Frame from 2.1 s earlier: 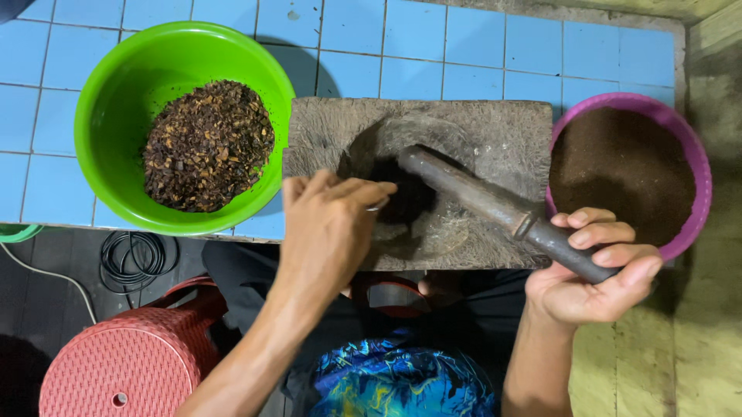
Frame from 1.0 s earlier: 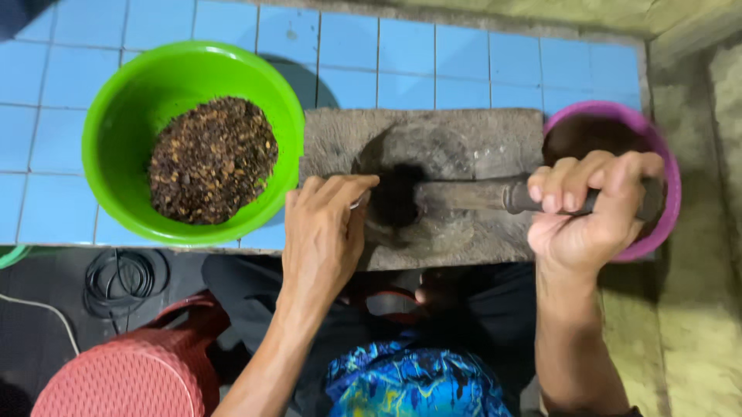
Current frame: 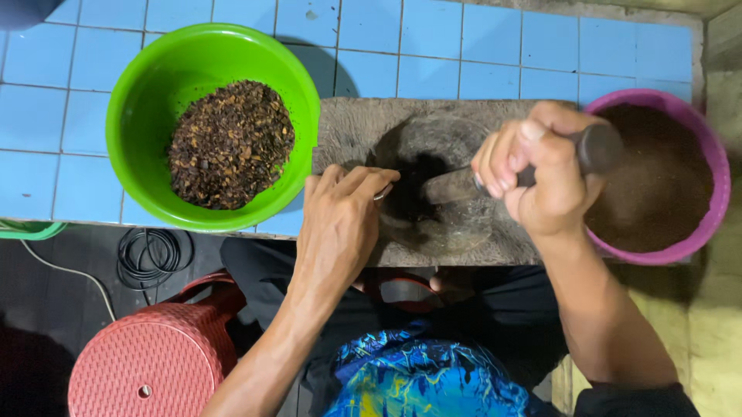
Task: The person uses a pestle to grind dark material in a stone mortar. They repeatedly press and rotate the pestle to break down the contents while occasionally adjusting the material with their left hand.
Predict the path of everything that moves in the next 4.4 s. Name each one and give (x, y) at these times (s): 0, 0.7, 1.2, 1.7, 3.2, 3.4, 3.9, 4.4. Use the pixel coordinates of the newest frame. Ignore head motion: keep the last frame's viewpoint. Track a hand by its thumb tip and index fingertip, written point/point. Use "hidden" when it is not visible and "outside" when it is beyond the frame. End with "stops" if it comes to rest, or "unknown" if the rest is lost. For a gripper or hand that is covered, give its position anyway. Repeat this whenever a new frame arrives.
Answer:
wooden pestle with dark handle: (504, 171) (531, 152) (505, 181) (488, 192) (544, 205) (537, 199) (512, 203) (489, 190)
metal spoon: (383, 192) (377, 182) (377, 178) (374, 177) (392, 206) (393, 192) (377, 182) (377, 182)
left hand: (372, 194)/(399, 177) (386, 174)/(404, 158) (383, 177)/(396, 161) (380, 176)/(395, 161) (388, 204)/(406, 190) (377, 195)/(409, 174) (371, 181)/(392, 162) (377, 182)/(393, 161)
right hand: (524, 128)/(516, 171) (574, 83)/(565, 99) (524, 143)/(516, 201) (475, 164)/(486, 193) (578, 243)/(608, 234) (623, 194)/(644, 212) (556, 189)/(548, 228) (505, 155)/(514, 187)

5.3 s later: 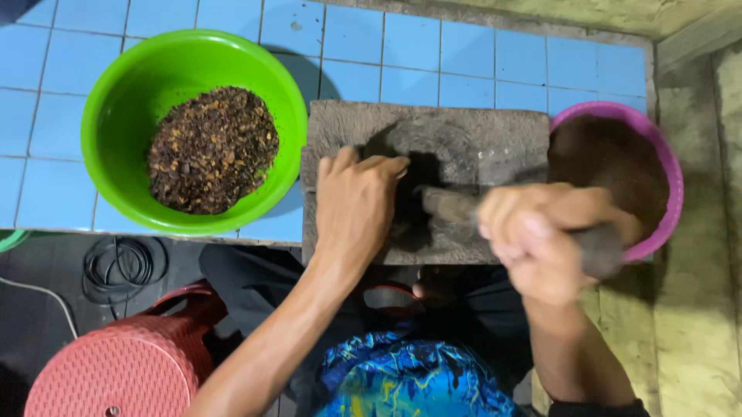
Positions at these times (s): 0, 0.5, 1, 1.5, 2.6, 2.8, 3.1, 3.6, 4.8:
wooden pestle with dark handle: (504, 222) (494, 215) (472, 184) (509, 188) (500, 224) (545, 228) (525, 221) (544, 225) (527, 181)
metal spoon: (400, 174) (389, 208) (368, 181) (368, 184) (381, 175) (395, 190) (387, 197) (400, 193) (365, 176)
left hand: (390, 175)/(408, 162) (382, 214)/(400, 196) (365, 181)/(385, 167) (361, 184)/(383, 168) (370, 180)/(392, 161) (390, 190)/(410, 178) (375, 203)/(397, 185) (400, 190)/(413, 181) (363, 180)/(381, 160)
right hand: (522, 220)/(539, 248) (518, 196)/(521, 234) (468, 152)/(487, 180) (546, 168)/(565, 190) (530, 215)/(517, 253) (653, 245)/(643, 268) (591, 222)/(564, 251) (669, 254)/(629, 265) (637, 153)/(612, 204)

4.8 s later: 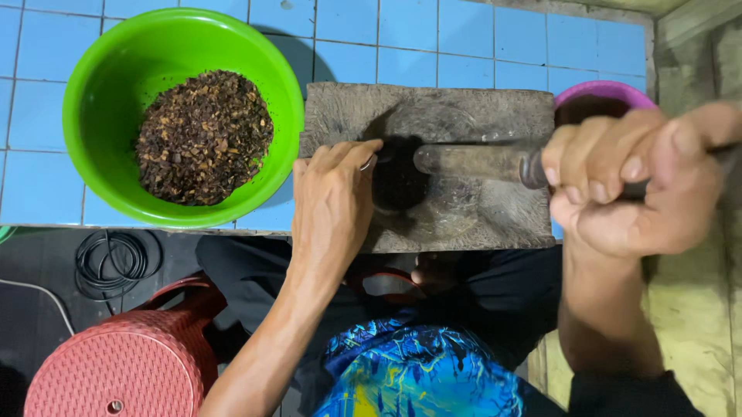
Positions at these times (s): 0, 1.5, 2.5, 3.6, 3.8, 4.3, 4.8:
wooden pestle with dark handle: (539, 164) (514, 175) (537, 218) (493, 173) (520, 170) (489, 178) (470, 169)
metal spoon: (368, 163) (373, 168) (396, 173) (375, 157) stops
left hand: (365, 168)/(384, 146) (362, 178)/(385, 150) (395, 166)/(409, 163) (373, 153)/(391, 142) (372, 150)/(388, 140) (368, 160)/(388, 144) (373, 156)/(389, 142)
right hand: (658, 133)/(628, 187) (582, 155)/(588, 179) (621, 223)/(607, 245) (539, 135)/(534, 179) (548, 197)/(594, 179) (518, 146)/(519, 183) (460, 137)/(481, 168)

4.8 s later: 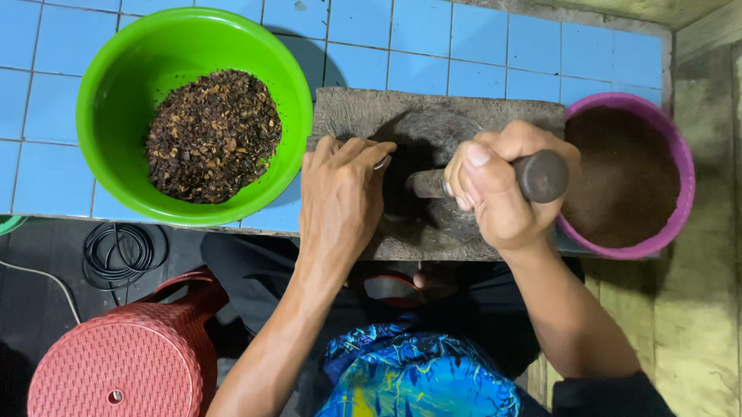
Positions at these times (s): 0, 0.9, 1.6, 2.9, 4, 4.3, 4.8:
wooden pestle with dark handle: (478, 181) (556, 218) (553, 219) (554, 222) (518, 186) (467, 172) (510, 178)
metal spoon: (381, 162) (405, 191) (412, 188) (387, 185) (369, 179) stops
left hand: (381, 161)/(398, 148) (405, 185)/(424, 178) (414, 180)/(426, 175) (374, 183)/(407, 169) (363, 182)/(380, 161) (367, 176)/(381, 158) (367, 180)/(383, 166)
right hand: (469, 148)/(489, 180) (712, 251)/(664, 263) (712, 256)/(662, 265) (713, 257)/(663, 269) (634, 156)/(592, 204) (477, 130)/(487, 168) (678, 115)/(600, 158)

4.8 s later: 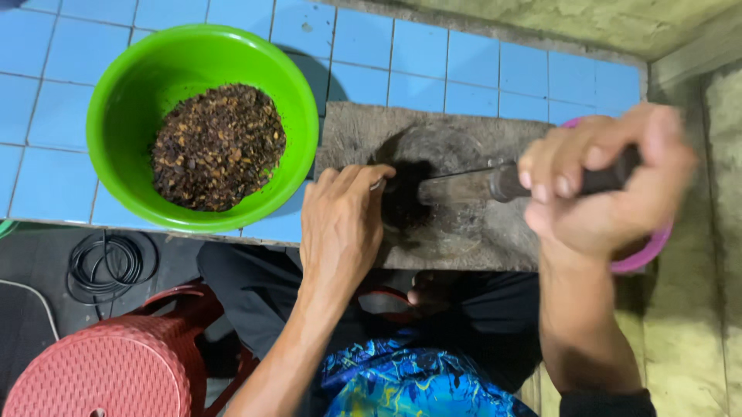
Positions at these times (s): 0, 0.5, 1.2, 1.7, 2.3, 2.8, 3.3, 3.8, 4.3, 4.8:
wooden pestle with dark handle: (516, 182) (497, 186) (482, 181) (517, 183) (531, 197) (533, 212) (574, 239) (569, 248) (569, 204) (482, 183)
metal spoon: (377, 185) (382, 185) (381, 185) (381, 185) (383, 187) (393, 192) (418, 224) (421, 192) (385, 180) (382, 184)
left hand: (377, 186)/(392, 174) (375, 192)/(399, 170) (375, 189)/(398, 168) (380, 185)/(398, 174) (373, 195)/(398, 172) (388, 189)/(409, 172) (407, 221)/(435, 213) (413, 185)/(433, 181) (381, 180)/(402, 169) (379, 183)/(399, 169)
right hand: (664, 125)/(597, 163) (593, 146)/(533, 168) (482, 157)/(501, 170) (534, 140)/(529, 187) (608, 173)/(591, 206) (627, 230)/(557, 231) (720, 263)/(668, 275) (699, 284)/(653, 292) (708, 182)/(651, 223) (488, 141)/(496, 186)

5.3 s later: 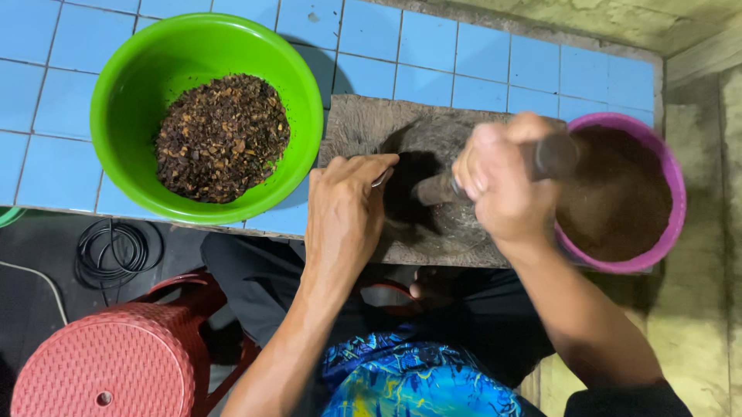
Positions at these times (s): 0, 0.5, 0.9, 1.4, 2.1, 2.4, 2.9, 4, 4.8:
wooden pestle with dark handle: (487, 174) (525, 205) (486, 198) (555, 247) (559, 234) (543, 235) (532, 221) (534, 217) (503, 187)
metal spoon: (381, 178) (381, 181) (384, 180) (415, 185) (401, 212) (400, 205) (401, 207) (395, 217) (382, 191)
left hand: (372, 184)/(399, 160) (373, 183)/(399, 163) (383, 178)/(402, 166) (411, 185)/(423, 185) (385, 211)/(415, 196) (382, 211)/(416, 187) (383, 211)/(413, 191) (381, 225)/(414, 201) (388, 190)/(398, 178)
right hand: (481, 130)/(493, 184) (655, 202)/(583, 203) (495, 162)/(500, 198) (608, 252)/(604, 273) (668, 260)/(631, 270) (643, 259)/(613, 261) (675, 238)/(631, 246) (679, 231)/(642, 249) (529, 153)/(517, 189)

